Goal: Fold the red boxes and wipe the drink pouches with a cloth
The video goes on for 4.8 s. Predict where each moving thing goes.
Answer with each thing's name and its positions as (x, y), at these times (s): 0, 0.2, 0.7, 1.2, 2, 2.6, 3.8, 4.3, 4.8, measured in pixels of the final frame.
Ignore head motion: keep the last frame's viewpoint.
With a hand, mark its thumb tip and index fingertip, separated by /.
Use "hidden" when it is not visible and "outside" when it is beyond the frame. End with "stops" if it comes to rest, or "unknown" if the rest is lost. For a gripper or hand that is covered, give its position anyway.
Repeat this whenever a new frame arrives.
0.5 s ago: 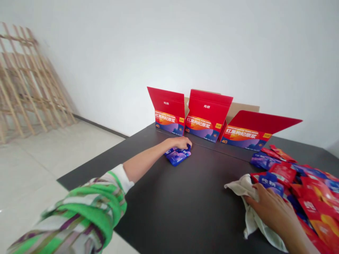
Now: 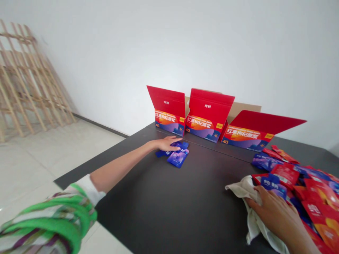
white cloth: (252, 205) (251, 205) (264, 212) (264, 212) (252, 205) (230, 199) (222, 202) (205, 213) (218, 212)
red drink pouch: (322, 220) (322, 220) (322, 220) outside (210, 212) (215, 224) (213, 226) (219, 216) (209, 225)
left hand: (179, 150)/(182, 140) (176, 153)/(176, 142) (191, 174)/(192, 151) (208, 196)/(211, 175) (218, 211)/(215, 206) (212, 248)/(209, 219) (213, 247)/(208, 223) (202, 227)/(205, 220) (205, 233)/(207, 220)
right hand: (249, 199)/(253, 190) (247, 198)/(253, 190) (295, 199)/(312, 190) outside (258, 226)/(249, 201) (240, 227)/(238, 203) (226, 212)/(228, 206) (216, 229)/(216, 219) (226, 225)/(228, 217)

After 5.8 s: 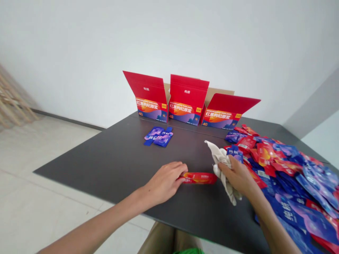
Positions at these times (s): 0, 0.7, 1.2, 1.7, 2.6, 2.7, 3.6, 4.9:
white cloth: (222, 168) (190, 180) (204, 172) (218, 171) (205, 173) (195, 177) (223, 172) (219, 172)
red drink pouch: (198, 179) (189, 183) (193, 184) (196, 177) (192, 185) (187, 184) (176, 151) (172, 128)
left hand: (184, 177)/(186, 179) (181, 191)/(184, 196) (181, 192)/(186, 196) (179, 180)/(181, 180) (182, 181)/(181, 183) (182, 182)/(181, 183) (175, 135)/(173, 138) (177, 141)/(185, 137)
right hand: (222, 162)/(225, 166) (199, 180)/(200, 175) (201, 178)/(202, 173) (217, 164)/(222, 167) (201, 177)/(204, 174) (198, 180)/(200, 175) (221, 168)/(223, 168) (217, 170)/(221, 171)

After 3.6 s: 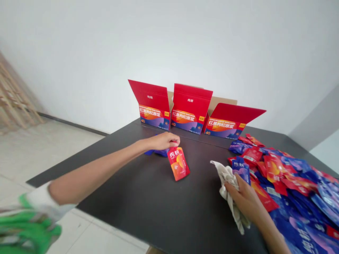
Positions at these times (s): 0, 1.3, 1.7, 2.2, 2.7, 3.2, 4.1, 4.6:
white cloth: (229, 189) (225, 189) (228, 197) (228, 197) (215, 187) (193, 187) (191, 179) (205, 185)
red drink pouch: (178, 163) (174, 137) (170, 143) stops
blue drink pouch: (241, 170) (241, 170) (239, 170) (222, 173) (185, 180) (183, 179) (182, 175) (191, 196)
left hand: (177, 146)/(175, 149) (179, 151)/(187, 147) (192, 166)/(202, 159) (211, 170)/(218, 169) (192, 172)/(190, 171) (189, 178)/(183, 191) (190, 178)/(184, 193) (190, 183)/(182, 199)
right hand: (227, 184)/(228, 183) (223, 186)/(227, 187) (239, 171)/(250, 169) (230, 173)/(224, 172) (221, 193)/(221, 178) (197, 189)/(200, 179) (197, 187)/(197, 180) (205, 190)/(205, 184)

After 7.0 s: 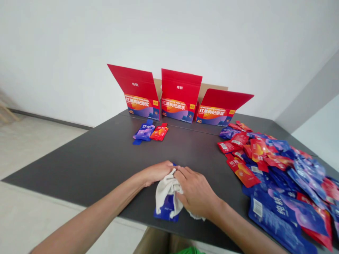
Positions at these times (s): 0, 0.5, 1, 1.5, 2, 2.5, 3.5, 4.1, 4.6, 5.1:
white cloth: (168, 189) (158, 210) (192, 179) (178, 178) (184, 179) (189, 176) (186, 175) (215, 173) (210, 176) (207, 174)
blue drink pouch: (167, 203) (171, 182) (174, 173) (171, 180) (176, 180) (179, 184) (177, 182) (175, 153) (174, 133) (174, 132)
left hand: (183, 170)/(175, 180) (182, 166)/(177, 178) (175, 169)/(173, 171) (177, 179)/(172, 183) (178, 181)/(175, 186) (178, 182)/(175, 186) (178, 182)/(176, 185) (169, 143)/(166, 148) (175, 126)/(178, 128) (228, 154)/(226, 139)
right hand: (176, 201)/(172, 188) (171, 211)/(169, 199) (196, 174)/(194, 167) (187, 183)/(186, 174) (192, 181)/(191, 174) (194, 180)/(193, 174) (192, 180)/(191, 174) (216, 169)/(217, 166) (215, 171)/(215, 164) (212, 176)/(211, 169)

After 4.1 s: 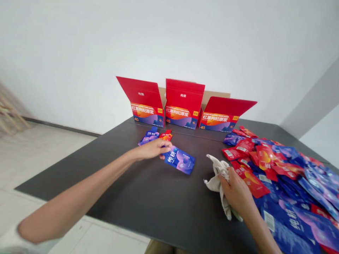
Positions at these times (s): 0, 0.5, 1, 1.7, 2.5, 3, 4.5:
white cloth: (220, 181) (216, 184) (213, 182) (220, 180) (204, 175) (185, 185) (200, 178)
blue drink pouch: (180, 160) (178, 139) stops
red drink pouch: (231, 153) (231, 153) (233, 152) (196, 171) (192, 185) (202, 172) (191, 185)
left hand: (174, 151)/(170, 156) (179, 132)/(181, 134) (233, 161)/(230, 145) (195, 166)/(189, 172) (187, 183)/(184, 189) stops
right hand: (222, 177)/(223, 173) (221, 179)/(221, 172) (218, 184)/(216, 177) (223, 177)/(223, 170) (200, 181)/(200, 174) (196, 181)/(195, 174) (201, 184)/(201, 178)

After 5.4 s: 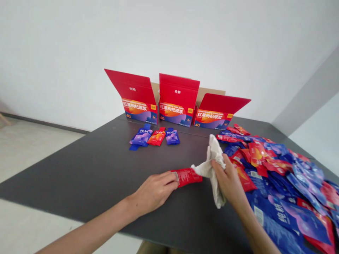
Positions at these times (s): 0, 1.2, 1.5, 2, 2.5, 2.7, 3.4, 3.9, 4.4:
white cloth: (214, 167) (188, 180) (211, 168) (193, 164) (176, 183) (194, 167) (185, 171) (210, 157) (211, 161)
red drink pouch: (186, 176) (180, 181) (184, 174) (182, 178) (192, 168) (183, 178) (180, 177) (183, 147) (185, 134)
left hand: (175, 186)/(177, 190) (179, 193)/(177, 199) (178, 176)/(175, 181) (174, 173)/(175, 177) (173, 175)/(175, 177) (176, 174)/(176, 177) (176, 176)/(176, 177) (175, 146)/(175, 149) (184, 137)/(182, 135)
right hand: (211, 163)/(210, 163) (193, 182)/(193, 176) (210, 162)/(211, 161) (188, 171)/(190, 165) (186, 175)/(186, 169) (190, 174)/(190, 168) (187, 176)/(188, 169) (211, 152)/(210, 154) (211, 154)/(212, 156)

